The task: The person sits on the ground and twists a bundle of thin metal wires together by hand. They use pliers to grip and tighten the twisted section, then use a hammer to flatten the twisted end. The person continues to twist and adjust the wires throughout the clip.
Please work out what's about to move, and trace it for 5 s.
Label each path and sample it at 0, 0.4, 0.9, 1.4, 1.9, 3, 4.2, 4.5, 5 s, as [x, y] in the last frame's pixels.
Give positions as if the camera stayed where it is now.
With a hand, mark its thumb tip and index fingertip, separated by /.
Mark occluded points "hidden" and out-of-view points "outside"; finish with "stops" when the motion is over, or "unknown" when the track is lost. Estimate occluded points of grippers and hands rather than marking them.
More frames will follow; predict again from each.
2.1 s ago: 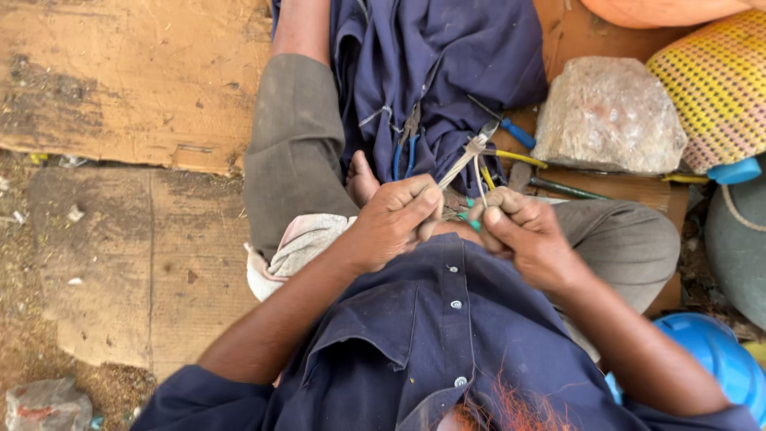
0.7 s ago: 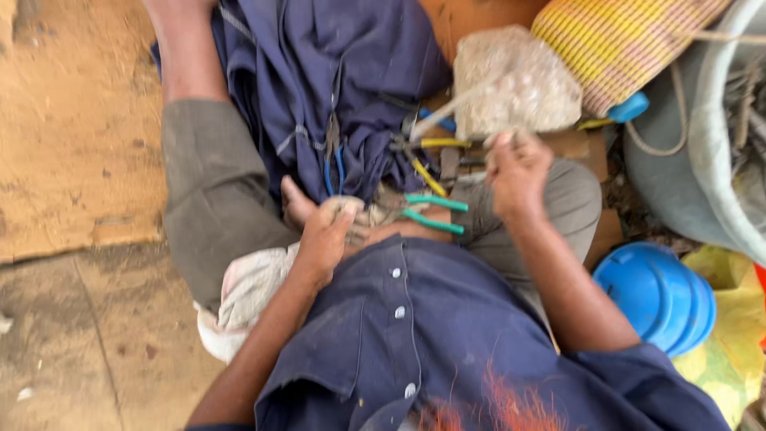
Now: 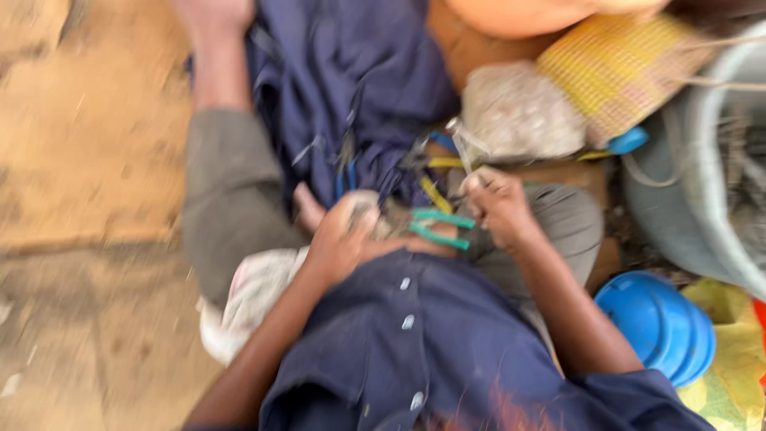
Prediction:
bundle of thin metal wires: [464, 158] [388, 185] [428, 177] [671, 62] hidden [447, 164] [375, 191] stops
hammer with green handle: [485, 169] [485, 169] [485, 169] [485, 169] [485, 169] [485, 169] [485, 169] [468, 172] [453, 178]
white wire with metal end cap: hidden [409, 193] [422, 212] hidden hidden [470, 127] [359, 148] [337, 156] [337, 195]
left hand: [372, 203]/[372, 185] [397, 192]/[398, 174] [403, 185]/[412, 171] [340, 189]/[357, 192] [342, 201]/[352, 204] [401, 198]/[408, 176] [381, 197]/[384, 179] [379, 195]/[378, 176] [378, 197]/[371, 179]
right hand: [468, 165]/[464, 180] [436, 210]/[426, 229] [460, 189]/[454, 190] [624, 122]/[622, 134] [610, 131]/[610, 132] [472, 191]/[473, 207] [497, 175]/[506, 156] stops

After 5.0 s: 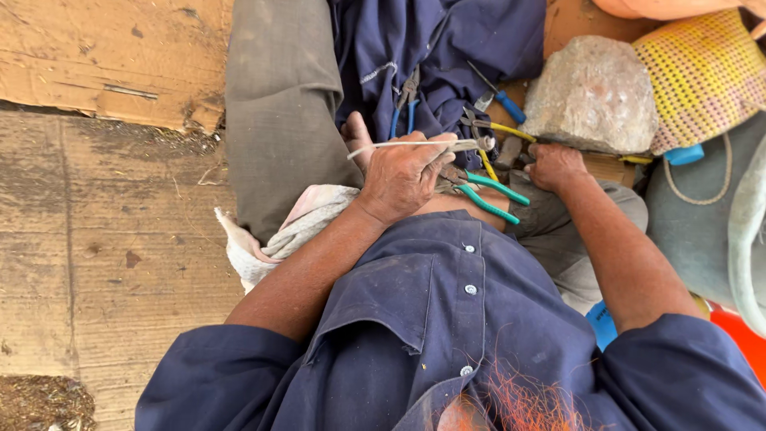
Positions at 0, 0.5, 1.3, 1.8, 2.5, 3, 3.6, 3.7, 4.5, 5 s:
bundle of thin metal wires: [449, 147] [454, 141] [535, 98] [549, 95] [538, 95] [538, 96] [541, 97] [538, 99] [537, 101] [539, 105]
hammer with green handle: [541, 163] [589, 172] [762, 148] [716, 115] [681, 109] [672, 113] [654, 118] [643, 117] [631, 117] [630, 123]
white wire with metal end cap: [407, 144] [453, 181] [531, 132] [548, 134] [540, 130] [545, 128] [548, 119] [547, 114] [537, 74] [548, 82]
left hand: [452, 159]/[453, 137] [454, 152]/[453, 137] [528, 104]/[529, 99] [540, 101]/[539, 98] [535, 102]/[535, 97] [533, 104]/[533, 102] [536, 105]/[534, 101] [535, 107]/[534, 103] [534, 109]/[528, 107] [532, 109]/[526, 105]
right hand: [524, 169]/[533, 157] [529, 158]/[547, 155] [646, 148]/[640, 156] [629, 131]/[639, 122] [623, 129]/[632, 115] [624, 130]/[632, 118] stops

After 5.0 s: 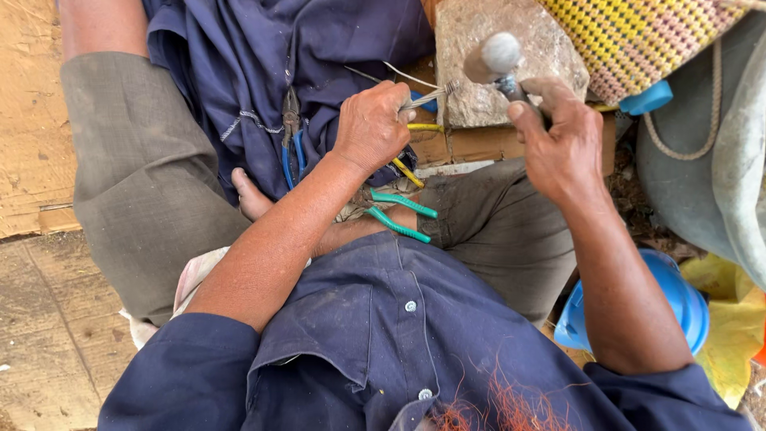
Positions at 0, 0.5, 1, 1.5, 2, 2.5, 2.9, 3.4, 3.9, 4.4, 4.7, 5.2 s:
bundle of thin metal wires: [413, 104] [415, 103] [420, 150] [396, 216] [373, 233] [368, 237] [279, 196] [269, 189] [294, 209] [350, 230] [354, 233] [353, 238]
hammer with green handle: [512, 91] [499, 91] [534, 117] stops
white wire with metal end cap: [412, 78] [390, 47] [408, 73] [385, 157] [356, 169] [351, 169] [411, 150] [440, 122] hidden hidden hidden hidden
left hand: [409, 110]/[399, 110] [396, 114]/[397, 110] [394, 169]/[392, 164] [376, 236]/[373, 228] [349, 257]/[349, 247] [344, 264]/[338, 254] [273, 219]/[272, 220] [266, 213]/[275, 195] [287, 226]/[300, 222] [349, 253]/[352, 237] [355, 253]/[354, 234] [354, 254]/[357, 234]
right hand: [509, 105]/[516, 87] [505, 100]/[510, 88] [459, 140]/[459, 131] [424, 211]/[432, 214] [405, 223]/[414, 235] [399, 222]/[407, 239] [435, 207]/[430, 209] [461, 186]/[458, 200] [449, 71]/[429, 61] [377, 210]/[372, 203] [379, 216]/[377, 213] [379, 222]/[381, 220]

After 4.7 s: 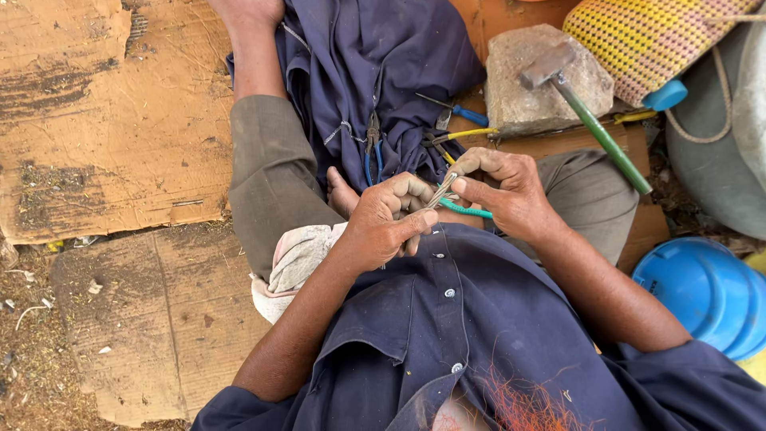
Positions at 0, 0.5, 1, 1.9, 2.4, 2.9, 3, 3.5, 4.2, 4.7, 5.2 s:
bundle of thin metal wires: [434, 200] [433, 204] [429, 202] [433, 200] [423, 189] [422, 198] [422, 199] [426, 198] [434, 197] [423, 194] [417, 199]
left hand: [435, 215]/[433, 204] [434, 215]/[436, 203] [433, 203]/[436, 208] [428, 196]/[432, 202] [424, 193]/[426, 192] [429, 202]/[430, 197] [428, 202]/[431, 197] [430, 201]/[424, 199] [430, 209]/[431, 214] [411, 204]/[414, 197] [403, 203]/[401, 208]
right hand: [456, 185]/[454, 184] [457, 189]/[457, 189] [448, 196]/[448, 198] [445, 196]/[447, 199] [446, 191]/[448, 188] [439, 197]/[439, 194] [439, 195]/[441, 193] [440, 200]/[442, 200] [458, 180]/[458, 185] [447, 178]/[462, 184] [438, 186]/[439, 184]

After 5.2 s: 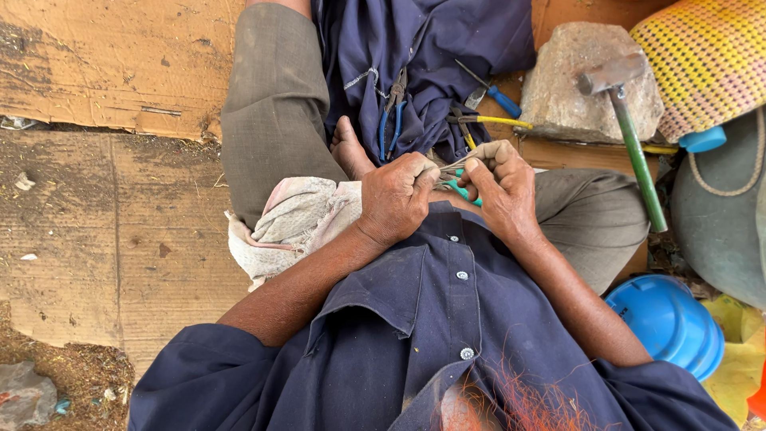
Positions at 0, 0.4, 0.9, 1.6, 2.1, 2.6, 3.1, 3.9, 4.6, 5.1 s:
bundle of thin metal wires: [448, 169] [446, 174] [440, 182] [450, 187] [451, 187] [365, 103] [404, 136] [442, 162] stops
single thin wire strand: hidden hidden hidden hidden [466, 191] [453, 177] hidden hidden hidden hidden
left hand: [434, 170]/[430, 175] [436, 174]/[437, 177] [435, 172]/[435, 179] [448, 187]/[442, 182] [448, 199]/[465, 171] [371, 106]/[372, 99] [406, 133]/[425, 129] [440, 171]/[446, 165] [444, 174]/[447, 174] [441, 170]/[442, 173]
right hand: [472, 160]/[472, 159] [472, 168]/[471, 165] [474, 180]/[472, 178] [475, 177]/[485, 170] [481, 173]/[482, 167] [509, 168]/[506, 163] [640, 39]/[641, 24] [465, 145]/[461, 144] [459, 153]/[454, 156] [463, 154]/[461, 156]

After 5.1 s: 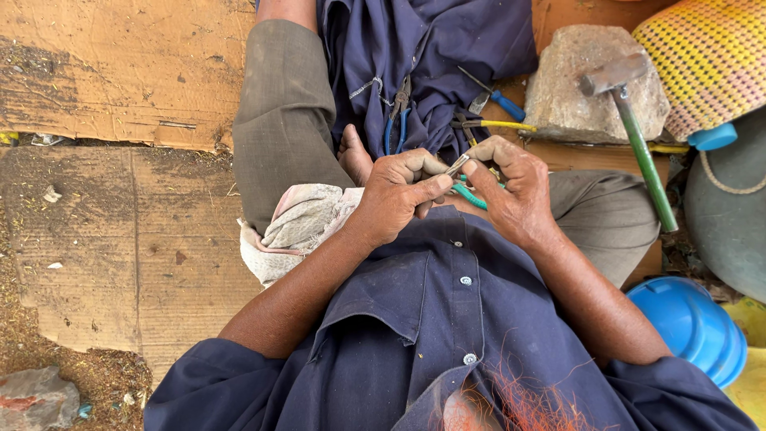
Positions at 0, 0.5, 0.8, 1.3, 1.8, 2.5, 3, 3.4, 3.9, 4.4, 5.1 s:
bundle of thin metal wires: [448, 172] [445, 171] [446, 177] [451, 187] [453, 184] [448, 167] [447, 162] [396, 136] [417, 164] [435, 170] [439, 169]
single thin wire strand: hidden hidden hidden hidden hidden hidden [452, 172] [446, 188] hidden hidden hidden
left hand: [448, 177]/[449, 181] [443, 176]/[445, 177] [446, 181]/[453, 183] [432, 200]/[447, 207] [442, 202]/[449, 207] [447, 171]/[454, 184] [443, 162]/[451, 175] [395, 131]/[409, 141] [414, 162]/[428, 166] [438, 173]/[445, 176] [444, 177]/[445, 171]
right hand: [470, 162]/[468, 164] [469, 164]/[467, 166] [471, 168]/[469, 172] [481, 166]/[476, 168] [485, 159]/[485, 160] [470, 158]/[473, 162] [469, 164]/[468, 166] [506, 157]/[500, 163] [569, 70]/[567, 72] [465, 143]/[463, 146] [465, 151]/[460, 154]

